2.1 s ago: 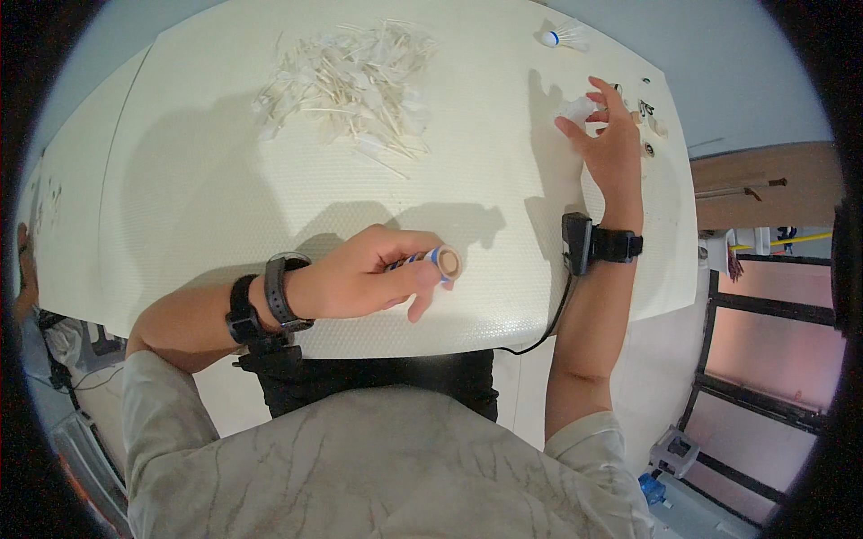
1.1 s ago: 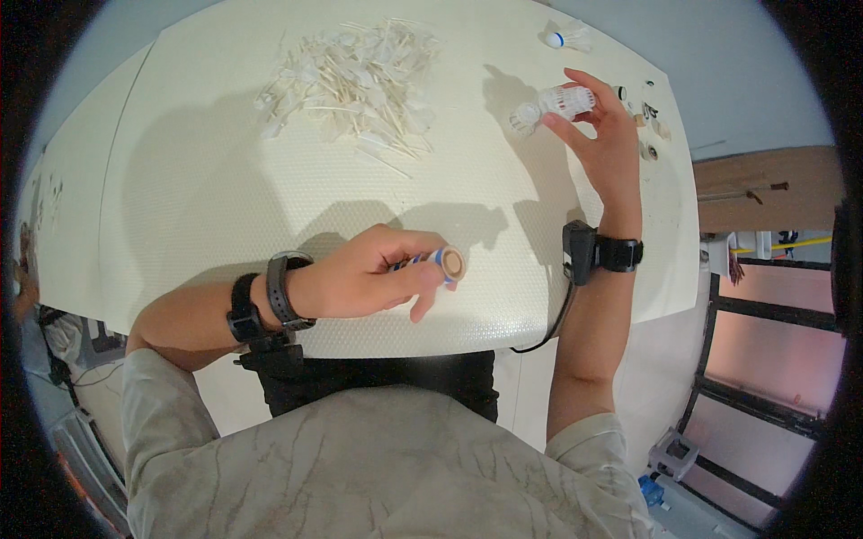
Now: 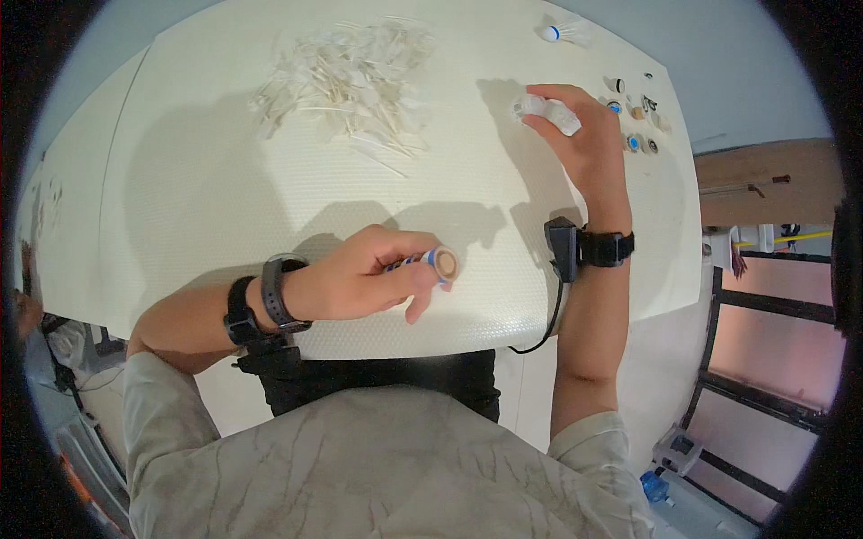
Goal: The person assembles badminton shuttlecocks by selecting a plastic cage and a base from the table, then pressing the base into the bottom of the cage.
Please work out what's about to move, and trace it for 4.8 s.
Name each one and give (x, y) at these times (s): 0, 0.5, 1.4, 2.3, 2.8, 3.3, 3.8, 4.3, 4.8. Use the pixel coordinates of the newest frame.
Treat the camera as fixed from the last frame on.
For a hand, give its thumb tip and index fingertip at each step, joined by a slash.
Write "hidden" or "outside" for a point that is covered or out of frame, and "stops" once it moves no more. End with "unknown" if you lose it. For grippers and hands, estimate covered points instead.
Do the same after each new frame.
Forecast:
stack of white plastic cages: (553, 115) (515, 118) (618, 95) (593, 89) (568, 112) (577, 99) (544, 105) (537, 117) (537, 117)
right hand: (531, 118)/(536, 90) (508, 130)/(507, 104) (597, 98)/(611, 76) (569, 104)/(590, 68) (575, 130)/(598, 86) (571, 110)/(582, 85) (539, 118)/(547, 92) (599, 111)/(613, 96) (570, 112)/(592, 77)

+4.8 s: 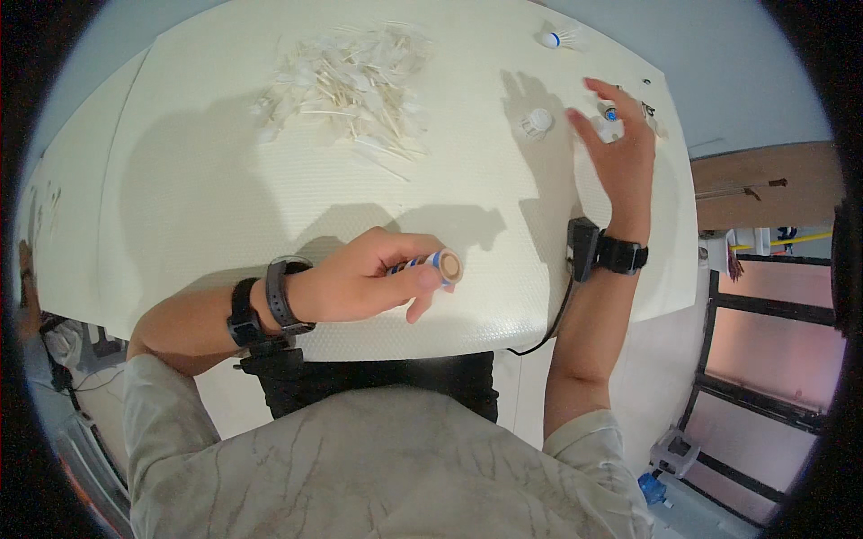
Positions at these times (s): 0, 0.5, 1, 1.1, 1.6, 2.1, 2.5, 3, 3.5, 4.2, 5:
stack of white plastic cages: (538, 123) (622, 113) (594, 123) (587, 122) (495, 152) (476, 206) (493, 205) (502, 186) (502, 198) (489, 208) (506, 188)
single white plastic cage: hidden hidden hidden hidden (469, 171) (447, 202) (452, 215) (458, 217) (455, 225) (449, 231) (447, 224)
blue-banded shuttlecock base: (448, 265) (447, 263) (442, 259) (441, 251) (428, 224) (427, 225) (424, 226) (436, 234) stops
left hand: (441, 274)/(444, 292) (434, 276)/(440, 287) (435, 269)/(439, 289) (436, 260)/(441, 282) (423, 219)/(436, 259) (422, 217)/(437, 258) (425, 220)/(438, 258) (431, 225)/(441, 264) (433, 240)/(442, 269) stops
right hand: (569, 117)/(591, 83) (609, 115)/(627, 100) (577, 134)/(591, 105) (567, 136)/(581, 99) (486, 182)/(477, 107) (493, 241)/(454, 192) (515, 238)/(470, 173) (517, 219)/(490, 145) (513, 234)/(487, 164) (495, 247)/(474, 184) (507, 226)/(492, 151)

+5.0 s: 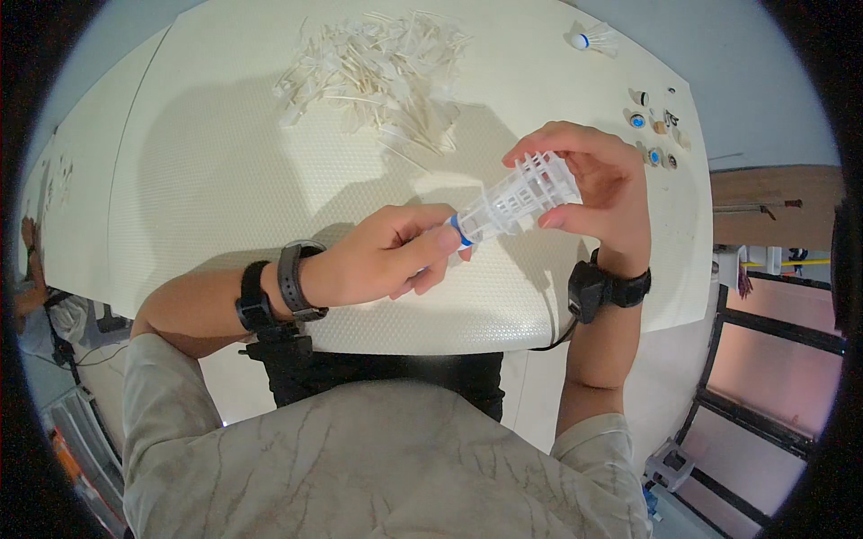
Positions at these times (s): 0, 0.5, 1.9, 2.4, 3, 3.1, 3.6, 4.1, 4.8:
stack of white plastic cages: (534, 189) (541, 187) (544, 345) (568, 154) (606, 86) (604, 92) (603, 95) (619, 98) (604, 94)
single white plastic cage: (477, 221) (479, 219) (498, 244) (565, 183) (623, 127) (623, 127) (623, 127) (630, 140) (635, 151)
blue-banded shuttlecock base: (456, 232) (458, 231) (464, 251) (532, 136) (601, 123) (601, 123) (601, 123) (601, 123) (607, 138)
bunch of blue-banded shuttlecock bases: (419, 268) (420, 267) (428, 255) (416, 242) (418, 255) (419, 254) (425, 251) (411, 251) (509, 55)
left hand: (454, 231)/(461, 263) (457, 229)/(460, 262) (466, 264)/(452, 282) (457, 242)/(462, 262) (448, 225)/(438, 267) (450, 223)/(439, 266) (446, 215)/(433, 265) (428, 211)/(427, 256) (545, 11)/(526, 58)
right hand: (532, 227)/(523, 150) (539, 224)/(529, 141) (568, 372)/(533, 344) (565, 181)/(567, 111) (601, 90)/(614, 68) (598, 94)/(611, 72) (588, 95)/(605, 70) (598, 82)/(617, 81) (576, 110)/(590, 112)

